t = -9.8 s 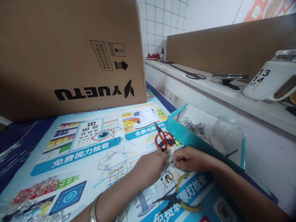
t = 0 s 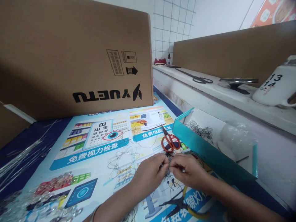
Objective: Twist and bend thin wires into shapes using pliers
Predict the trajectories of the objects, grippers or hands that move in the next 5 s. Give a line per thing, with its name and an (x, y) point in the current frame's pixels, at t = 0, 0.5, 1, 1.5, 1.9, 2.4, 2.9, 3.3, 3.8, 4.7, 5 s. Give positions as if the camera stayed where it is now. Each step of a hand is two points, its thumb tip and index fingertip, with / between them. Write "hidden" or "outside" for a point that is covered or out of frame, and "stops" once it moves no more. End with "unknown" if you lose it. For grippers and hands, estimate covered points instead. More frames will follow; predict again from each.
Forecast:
thin black wire: (169, 163) (170, 163) (169, 166) (170, 171) (166, 174) (166, 175) (165, 176) (165, 177) (167, 177) (164, 180) (163, 179)
left hand: (166, 164)/(166, 168) (164, 173)/(169, 169) (165, 172)/(165, 175) (171, 174)/(169, 176) (163, 171)/(164, 175) (163, 173)/(163, 179) (162, 176)/(168, 178) (161, 178)/(164, 178) (168, 178)/(164, 182) (166, 180)/(158, 187) (164, 183)/(160, 186)
right hand: (174, 168)/(176, 172) (176, 161)/(178, 166) (175, 159)/(178, 165) (175, 164)/(176, 168) (173, 172)/(175, 177) (174, 171)/(172, 175) (170, 178)/(170, 181) (171, 176)/(174, 180) (172, 178)/(169, 181) (173, 185)/(169, 185) (169, 185)/(169, 189)

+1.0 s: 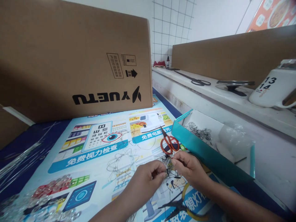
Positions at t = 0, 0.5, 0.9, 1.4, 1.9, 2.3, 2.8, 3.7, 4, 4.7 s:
thin black wire: (168, 167) (169, 173) (165, 176) (165, 176) (164, 178) (164, 178) (166, 179) (163, 182) stops
left hand: (164, 173)/(164, 177) (170, 176)/(168, 177) (162, 172)/(163, 176) (162, 175)/(162, 180) (161, 178)/(167, 180) (160, 179)/(163, 179) (166, 179)/(163, 183) (165, 182)/(157, 189) (163, 185)/(159, 187) (159, 187)/(162, 191)
right hand: (174, 161)/(176, 167) (174, 166)/(175, 169) (172, 173)/(173, 178) (173, 172)/(171, 176) (169, 179)/(169, 182) (170, 178)/(173, 182) (171, 180)/(168, 182) (171, 186)/(168, 186) (168, 186)/(168, 190) (170, 184)/(170, 189)

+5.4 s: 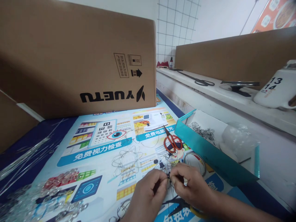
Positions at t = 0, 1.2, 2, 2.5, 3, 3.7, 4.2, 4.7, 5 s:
right hand: (176, 179)/(175, 185) (181, 180)/(173, 180) (177, 184)/(173, 187) (174, 186)/(171, 187) (176, 181)/(175, 187) (177, 177)/(176, 182) (176, 180)/(173, 183) (177, 179)/(176, 186) (174, 173)/(172, 178)

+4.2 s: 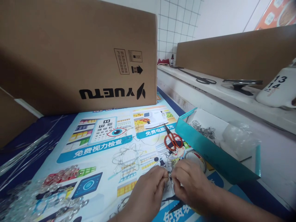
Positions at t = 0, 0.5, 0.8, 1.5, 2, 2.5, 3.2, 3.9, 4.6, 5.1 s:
left hand: (163, 177)/(165, 186) (162, 176)/(164, 183) (162, 175)/(163, 183) (162, 180)/(164, 187) (163, 179)/(165, 186) (162, 178)/(165, 183) (160, 178)/(162, 185) (161, 178)/(163, 185) (161, 181)/(161, 187) (163, 184)/(165, 191)
right hand: (176, 178)/(173, 181) (178, 177)/(177, 183) (175, 171)/(173, 176) (174, 176)/(171, 178) (173, 179)/(173, 185) (176, 175)/(174, 179) (177, 174)/(171, 172) (178, 179)/(171, 180) (176, 185)/(169, 183) (174, 189)/(175, 192)

